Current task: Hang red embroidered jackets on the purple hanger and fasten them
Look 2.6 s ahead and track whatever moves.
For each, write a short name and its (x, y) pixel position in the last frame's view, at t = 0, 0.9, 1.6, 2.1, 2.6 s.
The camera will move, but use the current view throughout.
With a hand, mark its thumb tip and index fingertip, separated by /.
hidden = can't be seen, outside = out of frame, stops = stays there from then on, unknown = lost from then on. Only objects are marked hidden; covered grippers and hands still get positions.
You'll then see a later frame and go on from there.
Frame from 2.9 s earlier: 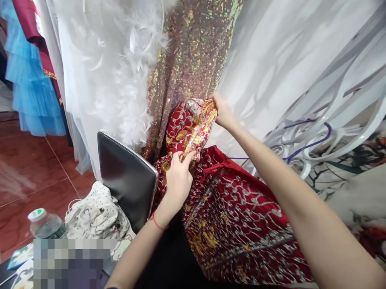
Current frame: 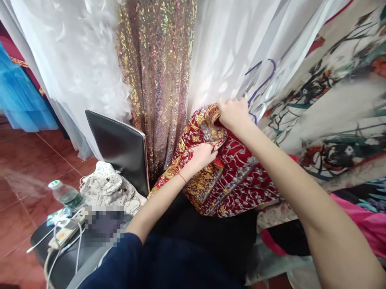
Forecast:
red and gold embroidered jacket: (196, 146) (204, 150) hidden hidden hidden
left hand: (215, 150)/(211, 154) (95, 222)/(96, 223) (98, 221)/(95, 228) (97, 221)/(95, 228) (104, 204)/(106, 206)
right hand: (221, 110)/(219, 110) (221, 126)/(223, 120) unknown

